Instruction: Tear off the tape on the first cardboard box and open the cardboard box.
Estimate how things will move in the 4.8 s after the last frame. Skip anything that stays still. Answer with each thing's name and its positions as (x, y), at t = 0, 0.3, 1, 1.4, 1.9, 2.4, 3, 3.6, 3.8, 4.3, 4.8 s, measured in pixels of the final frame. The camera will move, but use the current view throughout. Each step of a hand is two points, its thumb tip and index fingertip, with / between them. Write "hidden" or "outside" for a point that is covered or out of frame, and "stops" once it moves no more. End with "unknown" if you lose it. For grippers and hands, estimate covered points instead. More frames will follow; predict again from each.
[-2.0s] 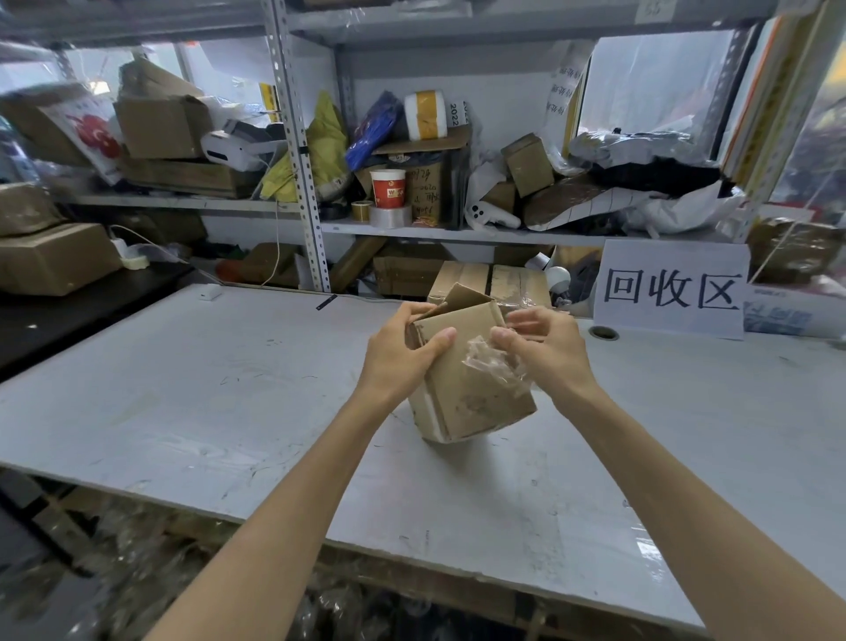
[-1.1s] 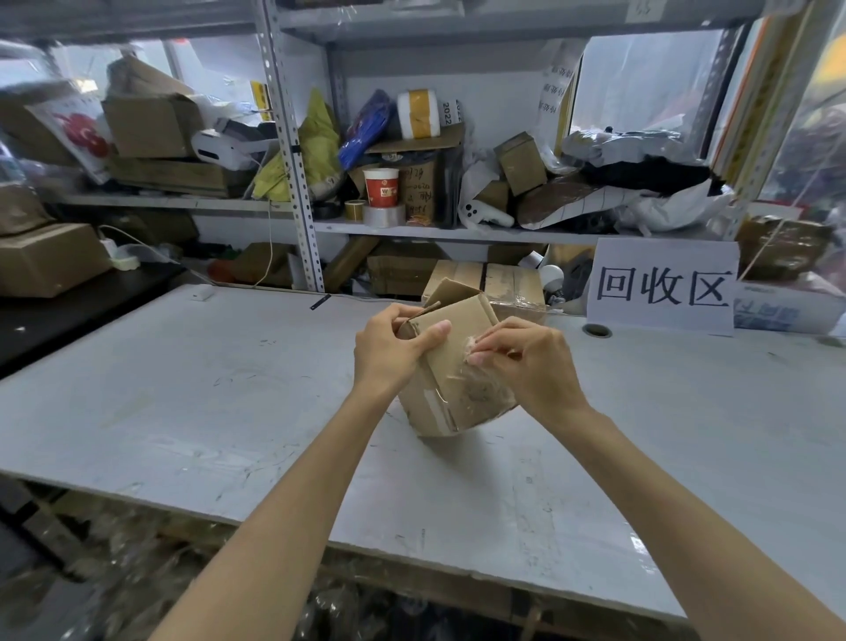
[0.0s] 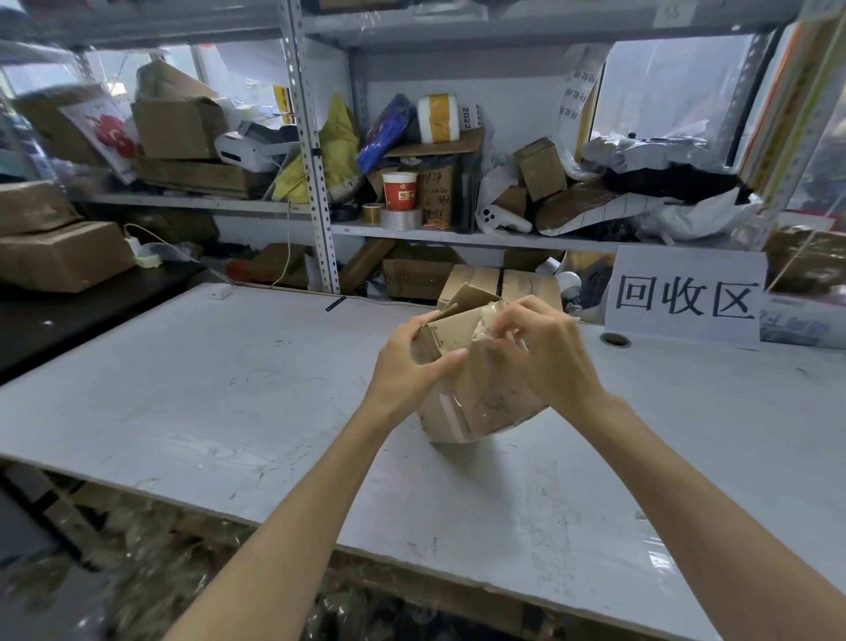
small brown cardboard box: (477, 371) (475, 369) (470, 364) (442, 363) (431, 369) (433, 369) (434, 370) (433, 369) (434, 369) (420, 375) (409, 377)
crumpled wad of clear tape: (489, 325) (493, 360) (492, 359) (469, 355) (457, 361) (528, 384) (512, 434) (480, 425) stops
left hand: (464, 345)/(443, 310) (454, 336)/(438, 309) (465, 345)/(433, 306) (425, 330)/(397, 300) (411, 326)/(391, 299) (411, 325)/(389, 301) (411, 326)/(385, 299) (413, 326)/(385, 300) (413, 326)/(385, 300) (413, 353)/(384, 303) (415, 368)/(370, 301)
right hand: (489, 337)/(498, 330) (503, 357)/(490, 342) (497, 346)/(497, 343) (473, 338)/(475, 310) (460, 365)/(452, 364) (528, 382)/(536, 377) (523, 425)/(517, 419) (530, 423)/(522, 417) (505, 386)/(503, 382) (459, 344)/(470, 322) (460, 352)/(465, 333)

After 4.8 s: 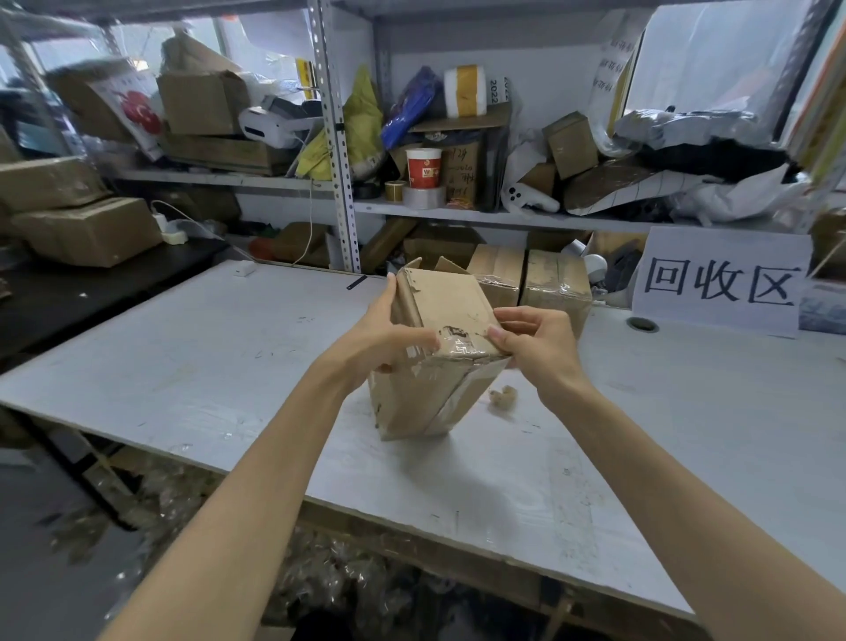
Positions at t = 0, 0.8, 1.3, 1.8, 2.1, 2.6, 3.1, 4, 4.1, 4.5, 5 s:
small brown cardboard box: (435, 353) (439, 360) (440, 358) (432, 360) (427, 367) (434, 371) (426, 372) (439, 362) (439, 365) (442, 365) (445, 362)
long strip of clear tape: (463, 377) (473, 360) (494, 360) (497, 345) (486, 358) (511, 350) (497, 346) (506, 374) (507, 376) (507, 380) (512, 390)
left hand: (442, 343)/(396, 276) (469, 346)/(419, 278) (481, 375)/(411, 272) (475, 367)/(405, 268) (495, 378)/(418, 275) (502, 370)/(426, 267) (461, 352)/(400, 283) (465, 379)/(413, 302) (458, 378)/(412, 302) (474, 382)/(422, 300) (466, 369)/(421, 290)
right hand: (488, 329)/(493, 310) (462, 348)/(482, 345) (498, 337)/(501, 341) (497, 333)/(521, 288) (476, 345)/(487, 340) (474, 350)/(494, 334) (507, 353)/(527, 350) (508, 356)/(513, 345) (513, 356)/(512, 345) (499, 350)/(504, 347) (508, 370)/(510, 364)

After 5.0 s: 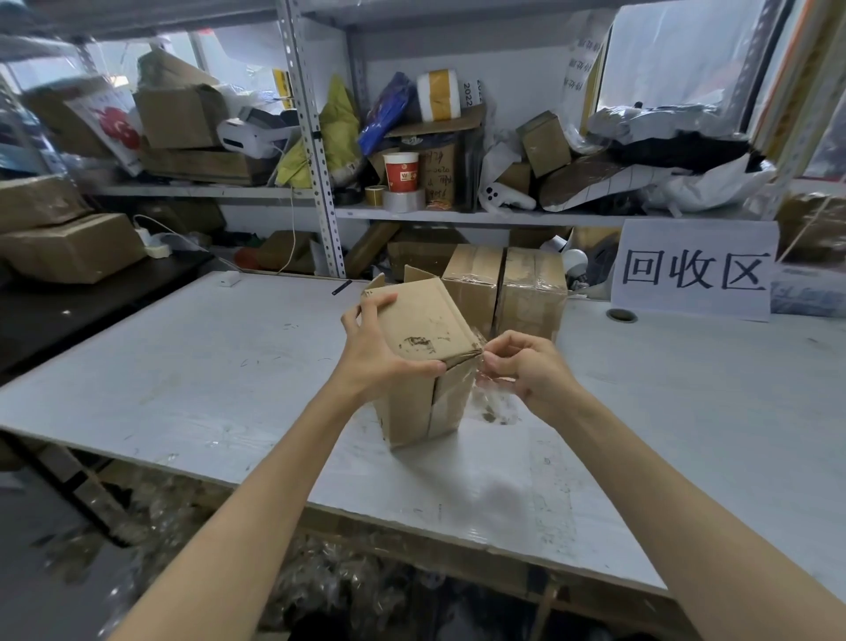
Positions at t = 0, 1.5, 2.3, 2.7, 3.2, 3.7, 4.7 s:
long strip of clear tape: (486, 383) (472, 376) (476, 348) (456, 350) (455, 365) (452, 375) (457, 381)
left hand: (441, 365)/(395, 290) (426, 317)/(357, 302) (458, 365)/(393, 293) (442, 360)/(377, 297) (435, 363)/(381, 302) (424, 365)/(369, 309) (424, 356)/(362, 335)
right hand: (483, 364)/(483, 358) (458, 382)/(447, 343) (470, 329)/(481, 325) (462, 357)/(450, 341) (460, 346)/(464, 333) (447, 370)/(447, 346) (453, 379)/(445, 348)

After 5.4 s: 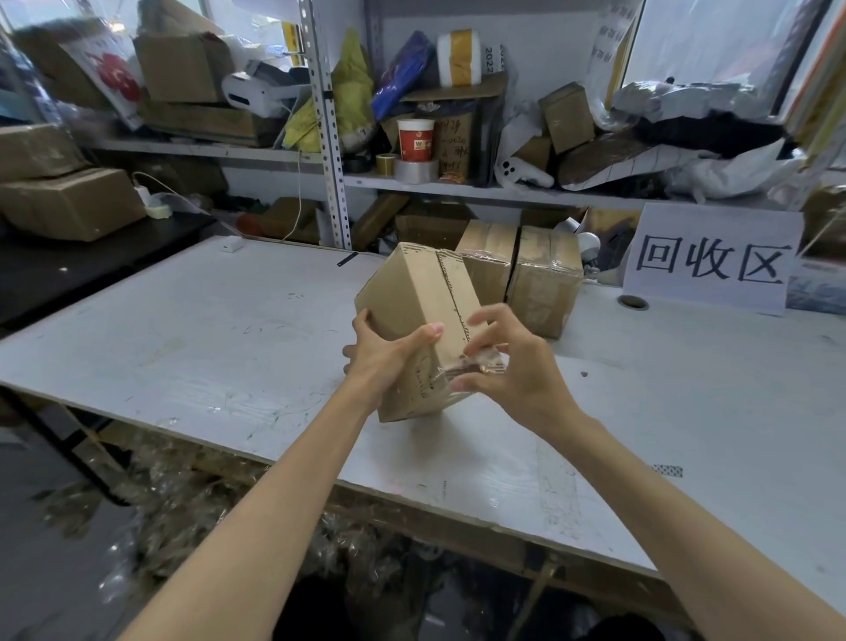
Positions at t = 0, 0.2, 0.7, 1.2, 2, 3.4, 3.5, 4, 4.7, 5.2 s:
small brown cardboard box: (418, 330) (417, 331) (412, 338) (426, 338) (410, 343) (416, 318) (406, 307) (448, 262) (514, 282) (497, 265)
long strip of clear tape: (478, 365) (471, 363) (464, 351) (482, 358) (486, 359) (475, 383) stops
left hand: (442, 326)/(371, 307) (441, 325)/(370, 308) (418, 316)/(381, 286) (438, 341)/(395, 291) (427, 341)/(389, 311) (400, 283)/(395, 280) (381, 258)/(376, 261) (393, 235)/(386, 237) (475, 285)/(432, 236) (388, 230)/(399, 225)
right hand: (448, 382)/(467, 337) (447, 378)/(454, 371) (458, 353)/(474, 314) (478, 366)/(466, 350) (516, 344)/(503, 341) (424, 310)/(454, 307) (441, 305)/(446, 309) (485, 255)/(557, 236) (568, 290)/(605, 250) (565, 250)/(591, 239)

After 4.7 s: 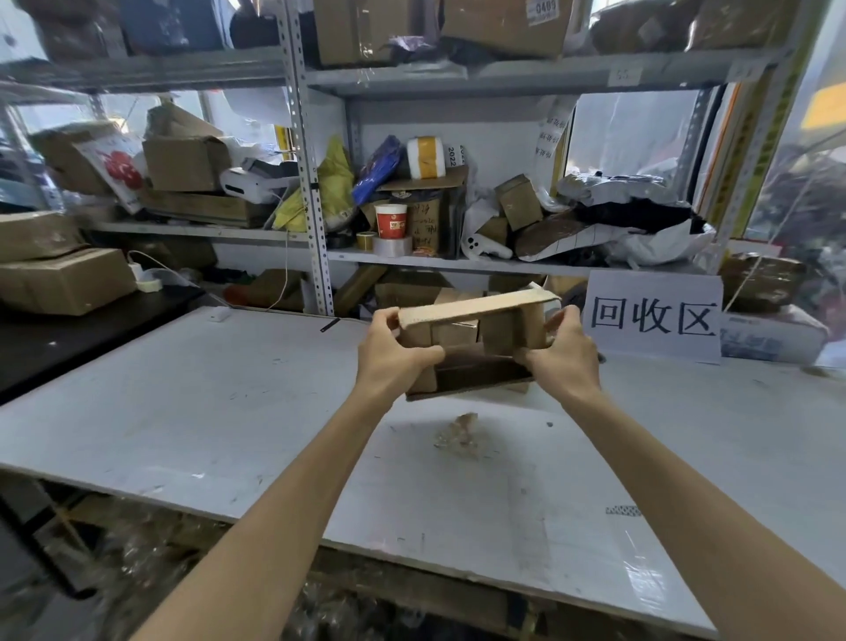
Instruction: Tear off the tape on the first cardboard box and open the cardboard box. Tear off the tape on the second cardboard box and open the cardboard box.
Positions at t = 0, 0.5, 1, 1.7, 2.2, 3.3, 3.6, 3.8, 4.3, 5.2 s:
small brown cardboard box: (473, 344) (457, 331) (454, 314) (452, 321) (458, 331) (647, 333) (656, 371) (659, 390) (672, 395) (673, 394)
brown cardboard box with glossy tape: (508, 346) (508, 346) (508, 346) (508, 346) (508, 346) (508, 346) (508, 346) (508, 346) (508, 346) (557, 278)
left hand: (440, 348)/(403, 308) (366, 304)/(375, 300) (377, 319)/(377, 295) (410, 359)/(400, 289) (438, 340)/(381, 300) (591, 368)/(592, 358) (601, 363)/(566, 328) (611, 375)/(582, 362) (646, 401)/(635, 388) (488, 349)/(490, 344)
right hand: (519, 349)/(546, 316) (510, 318)/(531, 308) (539, 300)/(524, 291) (510, 345)/(500, 279) (501, 336)/(525, 305) (632, 335)/(666, 321) (723, 346)/(728, 339) (721, 368)/(740, 368) (716, 415)/(713, 409) (523, 315)/(544, 321)

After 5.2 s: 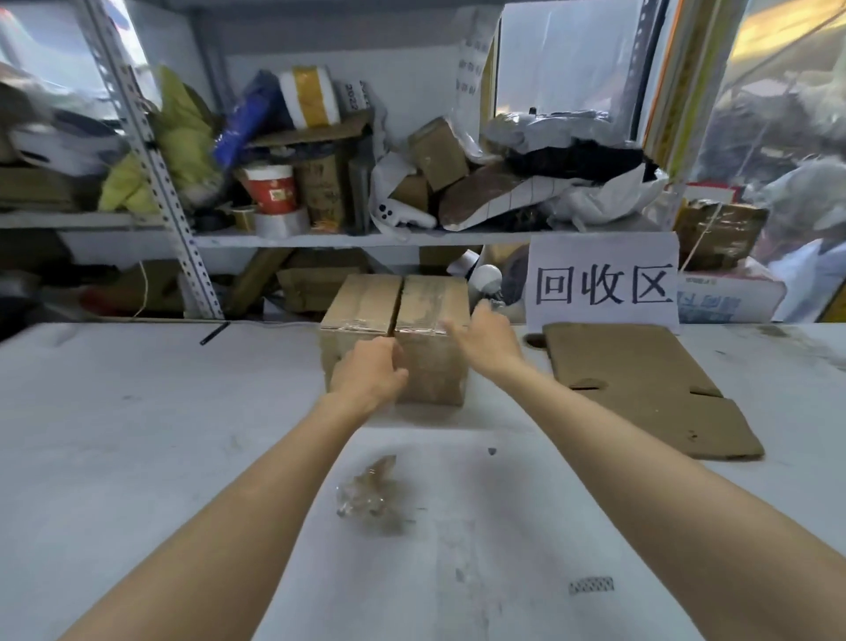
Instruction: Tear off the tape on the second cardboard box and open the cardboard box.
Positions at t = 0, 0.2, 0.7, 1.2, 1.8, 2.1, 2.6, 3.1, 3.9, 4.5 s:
brown cardboard box with glossy tape: (431, 338) (434, 335) (407, 336) (207, 506) (174, 512) (164, 497) (178, 496) (201, 495) (202, 502) (224, 478)
left hand: (400, 367)/(404, 357) (386, 365)/(397, 355) (366, 332)/(273, 299) (154, 632)/(6, 425) (159, 640)/(41, 436) (197, 572)/(69, 409) (228, 595)/(141, 407) (256, 527)/(154, 382) (224, 516)/(114, 395) (239, 558)/(115, 410)
right hand: (445, 314)/(475, 317) (431, 325)/(460, 329) (442, 453)/(462, 384) (175, 582)/(242, 391) outside/(140, 568) (152, 541)/(211, 450) (229, 495)/(222, 499) (226, 527)/(245, 446) (297, 432)/(333, 366) (229, 471)/(278, 441)

